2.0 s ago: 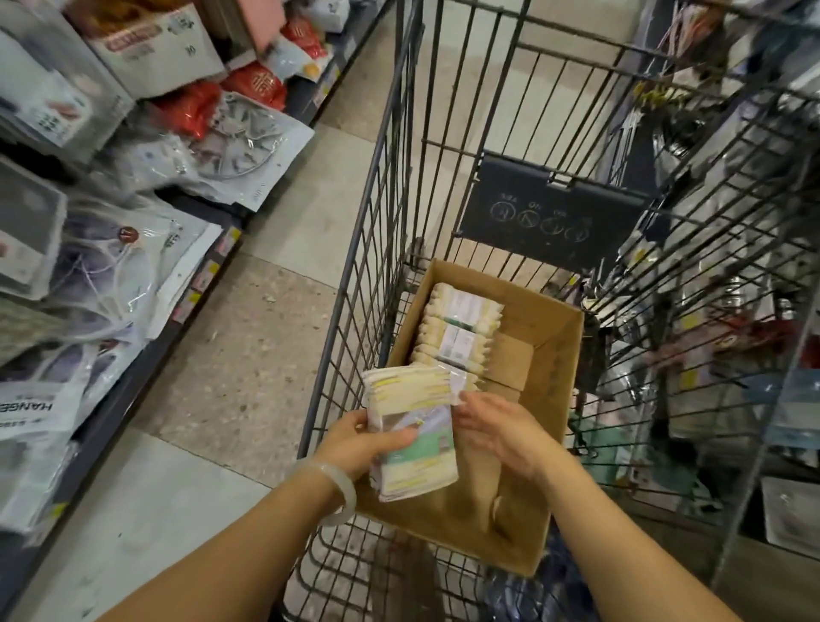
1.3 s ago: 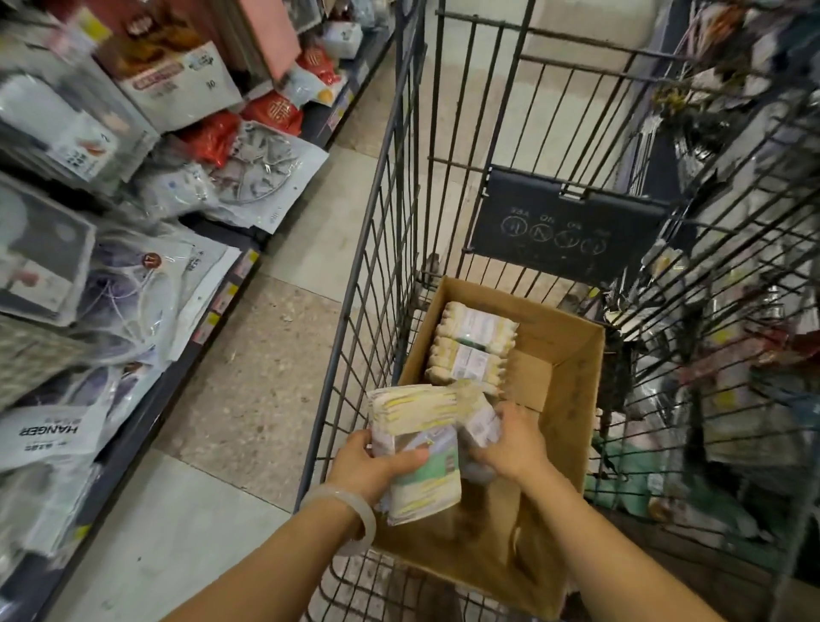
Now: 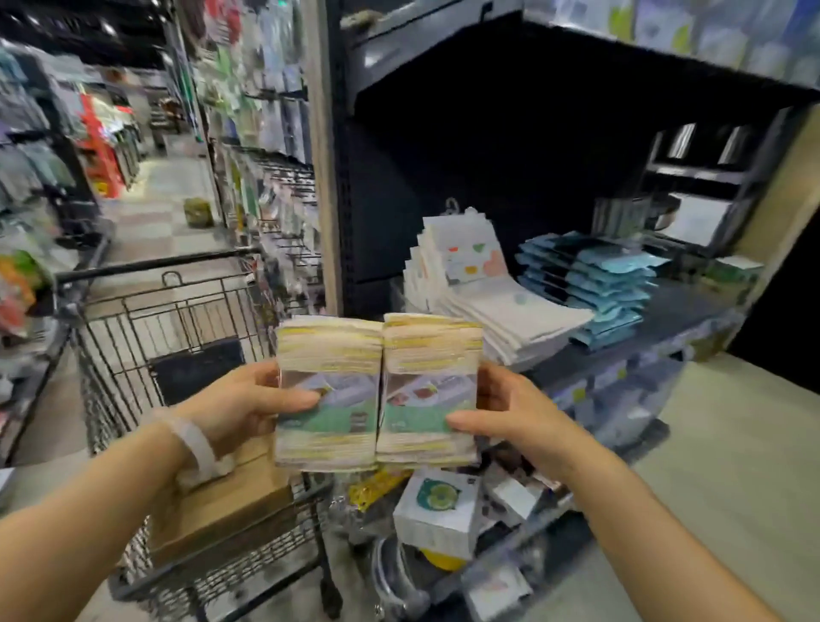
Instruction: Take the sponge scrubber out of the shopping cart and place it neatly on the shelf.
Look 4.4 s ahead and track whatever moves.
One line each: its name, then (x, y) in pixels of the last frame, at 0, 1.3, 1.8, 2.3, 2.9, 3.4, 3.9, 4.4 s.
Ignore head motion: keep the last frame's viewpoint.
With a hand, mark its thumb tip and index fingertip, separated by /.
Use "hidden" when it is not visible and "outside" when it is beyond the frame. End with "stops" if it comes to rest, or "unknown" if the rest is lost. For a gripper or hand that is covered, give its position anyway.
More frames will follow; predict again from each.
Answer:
yellow-white sponge scrubber pack: (328, 394) (735, 281) (690, 256) (690, 244) (674, 242) (661, 242) (643, 249) (636, 264)
yellow-white sponge scrubber pack: (430, 390) (808, 279) (687, 248) (636, 258) (652, 257) (657, 253) (664, 257) (664, 257)
left hand: (320, 421)/(338, 368) (742, 282)/(714, 268) (694, 256)/(674, 247) (704, 242)/(670, 236) (693, 241)/(651, 237) (673, 240)/(646, 235) (653, 253)/(621, 224) (643, 262)/(618, 239)
right hand: (442, 421)/(446, 374) outside/(808, 267) (700, 258)/(689, 238) (648, 267)/(638, 258) (662, 254)/(649, 237) (664, 250)/(654, 227) (652, 255)/(640, 229) (647, 275)/(636, 249)

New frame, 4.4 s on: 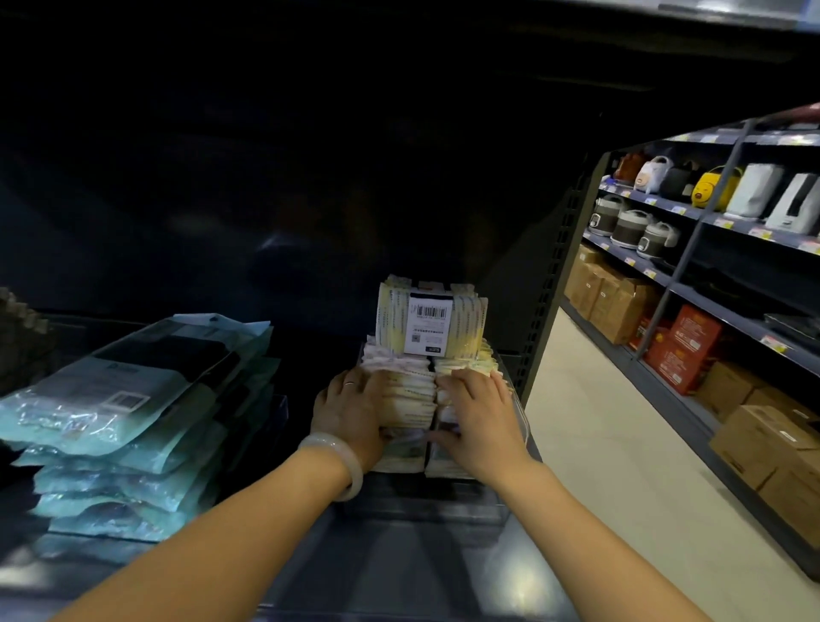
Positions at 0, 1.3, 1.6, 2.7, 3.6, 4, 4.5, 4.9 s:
yellow-white sponge scrubber pack: hidden hidden (21, 434) (21, 434) (21, 434) (7, 439) outside outside

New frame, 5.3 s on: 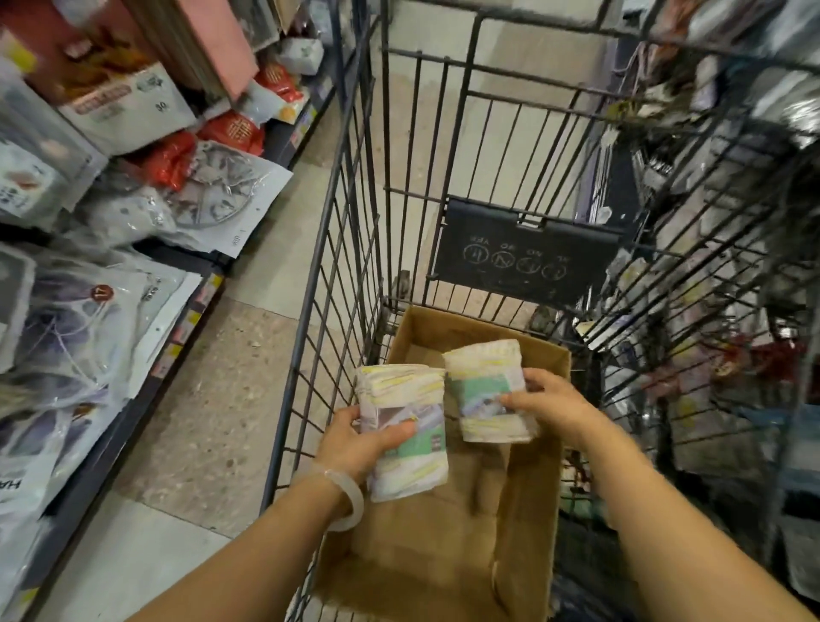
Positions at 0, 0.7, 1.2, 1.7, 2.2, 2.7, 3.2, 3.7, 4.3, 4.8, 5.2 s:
yellow-white sponge scrubber pack: (404, 431) outside hidden hidden hidden hidden hidden hidden hidden hidden hidden
yellow-white sponge scrubber pack: (488, 391) outside hidden hidden hidden hidden hidden hidden hidden hidden hidden

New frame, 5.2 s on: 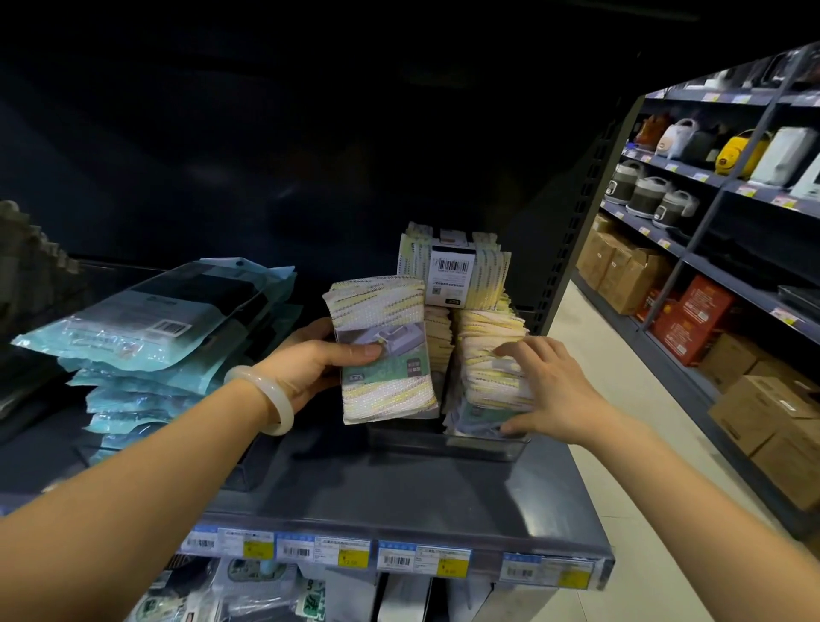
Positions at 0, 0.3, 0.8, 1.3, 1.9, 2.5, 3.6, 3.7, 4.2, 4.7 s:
yellow-white sponge scrubber pack: (382, 350) (399, 362) (425, 353) (421, 372) (428, 374) (416, 376) (413, 392) (409, 403) stops
bunch of scrubber packs with barcode label: (452, 269) (452, 269) (452, 269) (452, 269) (452, 269) (452, 269) (452, 269) (452, 269) (458, 262) (464, 307)
left hand: (378, 355)/(382, 317) (403, 383)/(394, 332) (423, 381)/(393, 304) (411, 394)/(392, 313) (407, 401)/(389, 317) (400, 391)/(391, 301) (436, 397)/(408, 318) (435, 381)/(414, 311) (460, 286)/(442, 257) (441, 344)/(449, 304)
right hand: (494, 425)/(490, 346) (490, 426)/(485, 343) (434, 375)/(442, 286) (428, 400)/(439, 318) (434, 399)/(441, 317) (422, 390)/(431, 313) (421, 356)/(435, 313) (449, 337)/(459, 306) (475, 303)/(483, 272) (490, 335)/(506, 299)

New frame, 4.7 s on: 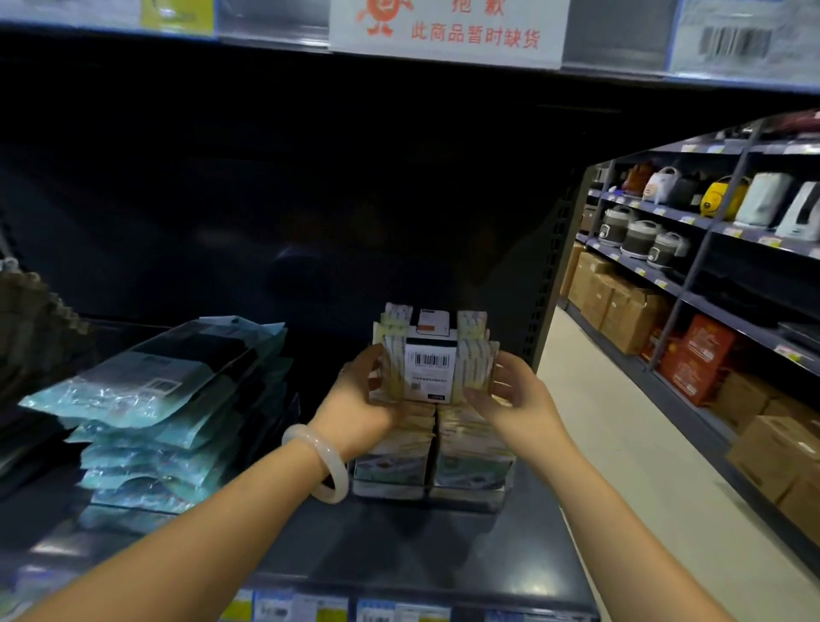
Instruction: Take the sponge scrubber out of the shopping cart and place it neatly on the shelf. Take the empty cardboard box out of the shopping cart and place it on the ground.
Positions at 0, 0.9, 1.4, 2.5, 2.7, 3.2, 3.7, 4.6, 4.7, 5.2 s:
bunch of scrubber packs with barcode label: (433, 359) (384, 376) hidden hidden hidden hidden hidden hidden hidden hidden
open cardboard box: hidden hidden hidden (18, 444) (18, 444) (18, 444) (18, 444) (26, 447) (24, 442) outside
left hand: (412, 395)/(415, 358) (229, 412)/(224, 311) outside outside outside outside outside outside outside outside
right hand: (461, 385)/(477, 350) (229, 386)/(271, 303) outside outside outside outside outside/(42, 415) (69, 444)/(99, 430) (72, 443)/(101, 427) (58, 374)/(84, 359)

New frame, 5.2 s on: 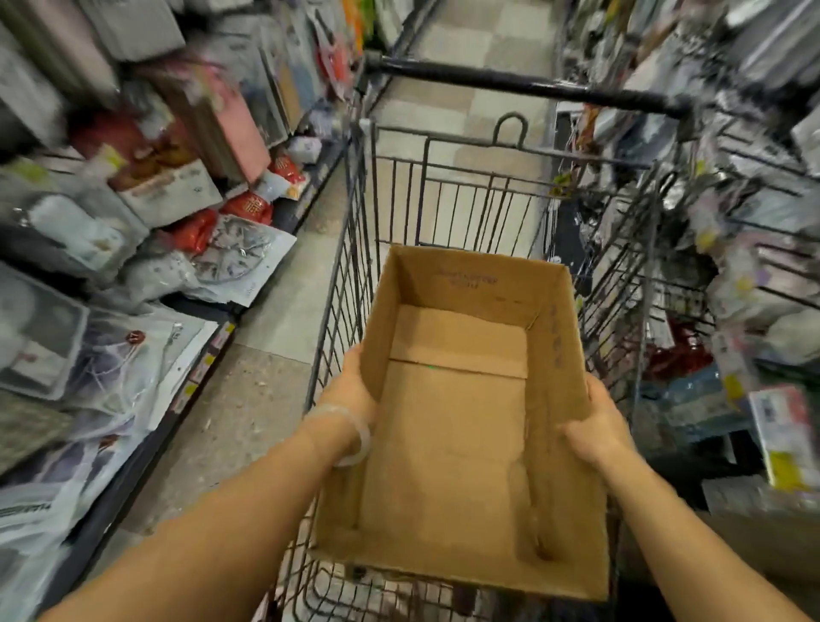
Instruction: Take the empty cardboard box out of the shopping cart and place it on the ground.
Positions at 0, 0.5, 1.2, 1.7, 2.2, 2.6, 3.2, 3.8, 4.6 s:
open cardboard box: (461, 421) (333, 504) hidden hidden hidden hidden hidden hidden hidden
left hand: (381, 390)/(370, 342) (88, 447)/(73, 354) unknown
right hand: (555, 415)/(567, 370) (567, 446)/(552, 348) unknown

